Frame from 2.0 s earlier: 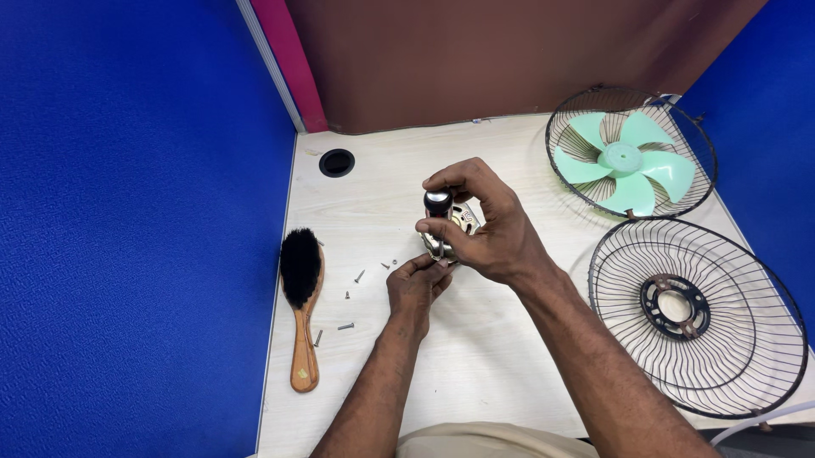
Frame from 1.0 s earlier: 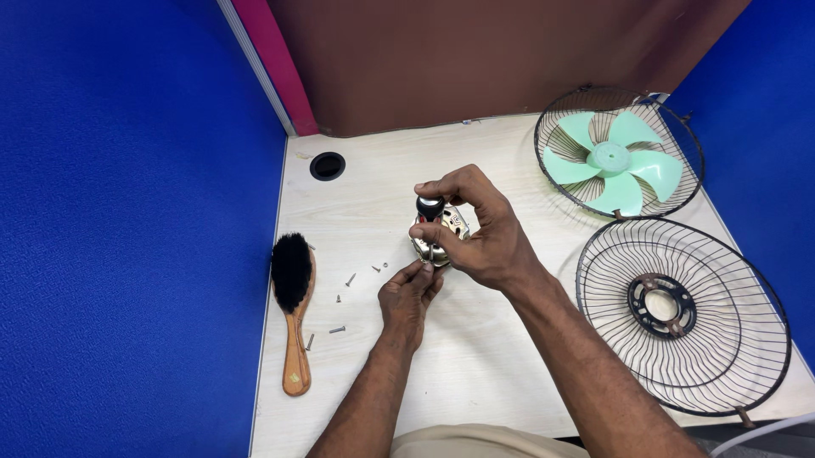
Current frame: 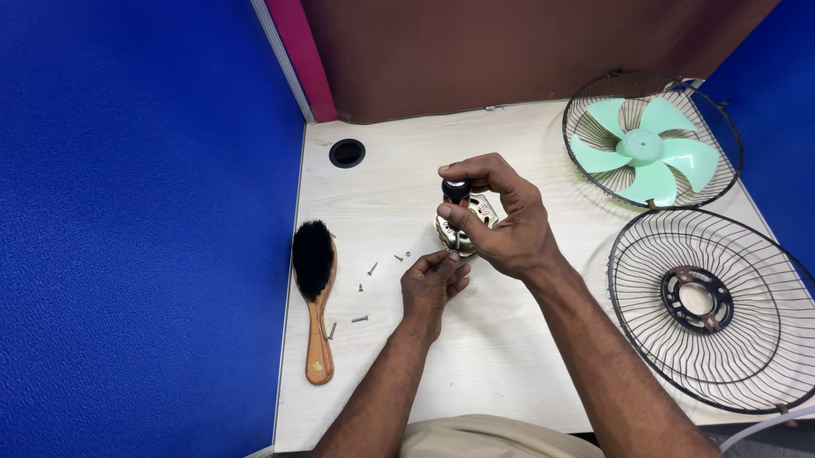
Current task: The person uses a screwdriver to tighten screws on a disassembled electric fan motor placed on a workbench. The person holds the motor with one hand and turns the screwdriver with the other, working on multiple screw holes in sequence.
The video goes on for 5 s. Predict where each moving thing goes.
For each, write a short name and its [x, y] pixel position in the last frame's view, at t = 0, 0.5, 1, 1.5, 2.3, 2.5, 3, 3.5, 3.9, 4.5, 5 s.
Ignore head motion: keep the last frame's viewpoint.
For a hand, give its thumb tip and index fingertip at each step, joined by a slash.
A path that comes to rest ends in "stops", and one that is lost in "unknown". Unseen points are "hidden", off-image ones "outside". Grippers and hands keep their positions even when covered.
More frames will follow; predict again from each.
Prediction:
right hand: [441, 213]/[444, 179] [449, 215]/[432, 184] [454, 211]/[439, 177] [440, 216]/[439, 181] [462, 211]/[438, 175] [444, 218]/[439, 182] [441, 219]/[430, 187] [440, 218]/[431, 184] [437, 227]/[432, 189] stops

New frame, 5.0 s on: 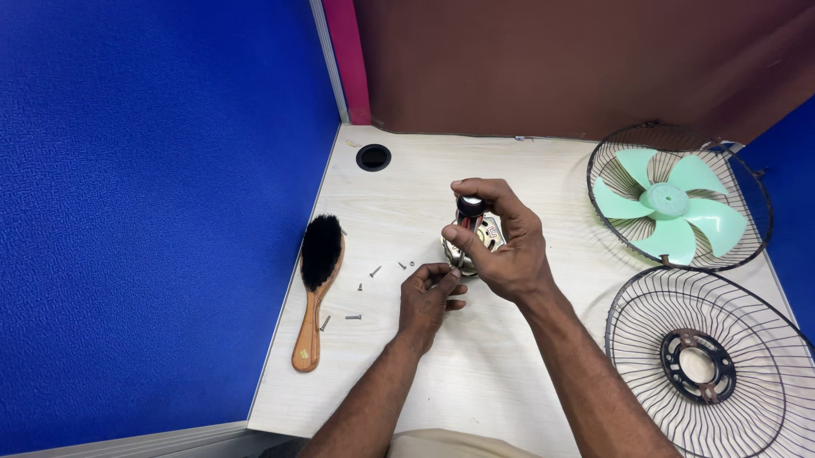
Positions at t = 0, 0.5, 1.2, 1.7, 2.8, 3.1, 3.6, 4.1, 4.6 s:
right hand: [445, 234]/[452, 196] [454, 228]/[454, 200] [458, 227]/[459, 192] [457, 231]/[460, 192] [462, 230]/[462, 192] [464, 229]/[463, 193] [467, 223]/[463, 195] [474, 228]/[468, 189] [471, 231]/[464, 199]

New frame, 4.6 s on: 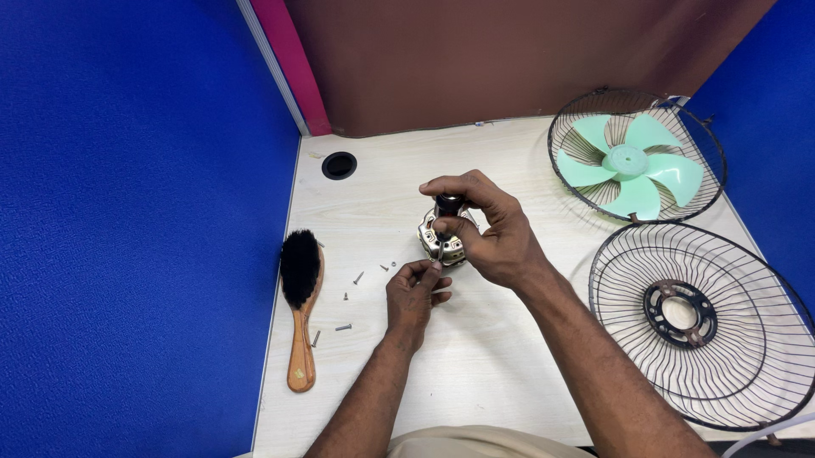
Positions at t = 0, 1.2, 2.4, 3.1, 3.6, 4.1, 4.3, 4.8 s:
right hand: [437, 227]/[424, 197] [442, 224]/[421, 187] [458, 227]/[421, 193] [429, 229]/[424, 192] [430, 228]/[423, 193] [437, 223]/[420, 191] [428, 229]/[422, 194] [429, 229]/[426, 191]

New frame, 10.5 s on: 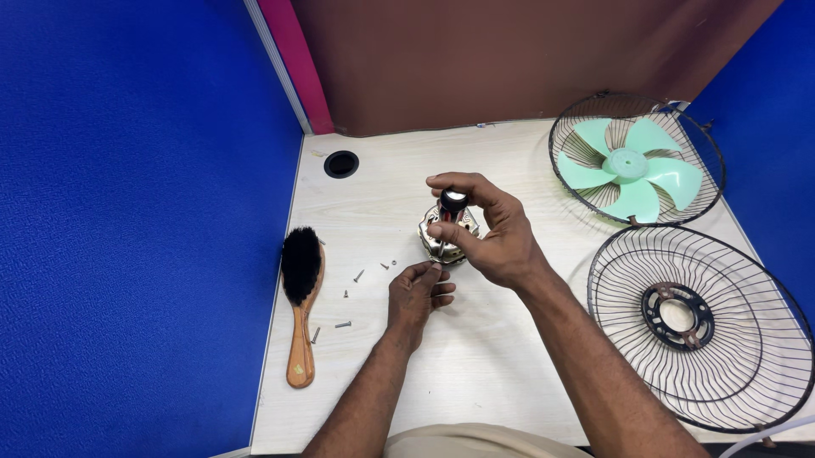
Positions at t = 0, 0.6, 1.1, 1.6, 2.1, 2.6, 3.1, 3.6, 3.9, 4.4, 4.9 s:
right hand: [430, 233]/[430, 190] [429, 231]/[427, 193] [434, 223]/[428, 184] [446, 221]/[432, 184] [444, 221]/[432, 185] stops

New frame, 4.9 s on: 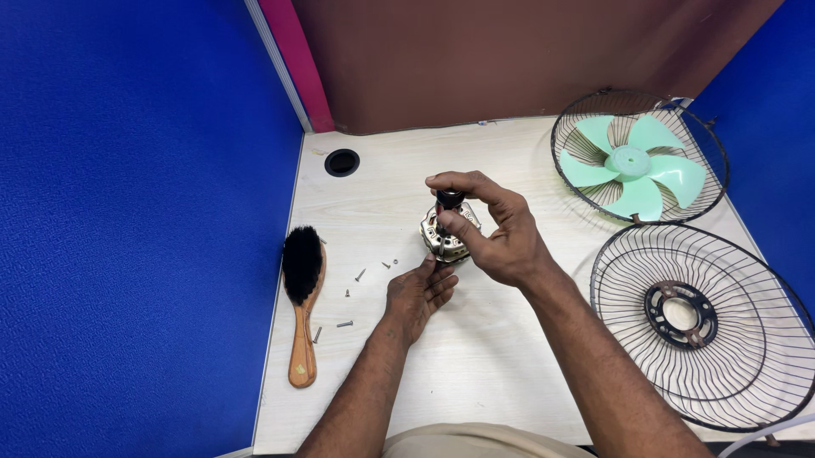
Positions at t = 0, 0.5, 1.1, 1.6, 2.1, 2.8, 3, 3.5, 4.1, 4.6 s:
black and red screwdriver: [448, 209] [450, 205] [452, 210] [454, 211] [457, 212] [457, 214] [455, 210] [449, 213] [469, 212] [465, 213]
right hand: [440, 222]/[431, 191] [448, 220]/[440, 184] [438, 226]/[437, 190] [438, 222]/[437, 194] [437, 223]/[444, 192] [426, 228]/[447, 197] [432, 220]/[443, 194] [434, 232]/[441, 201] [448, 213]/[453, 209] [464, 191]/[464, 188]

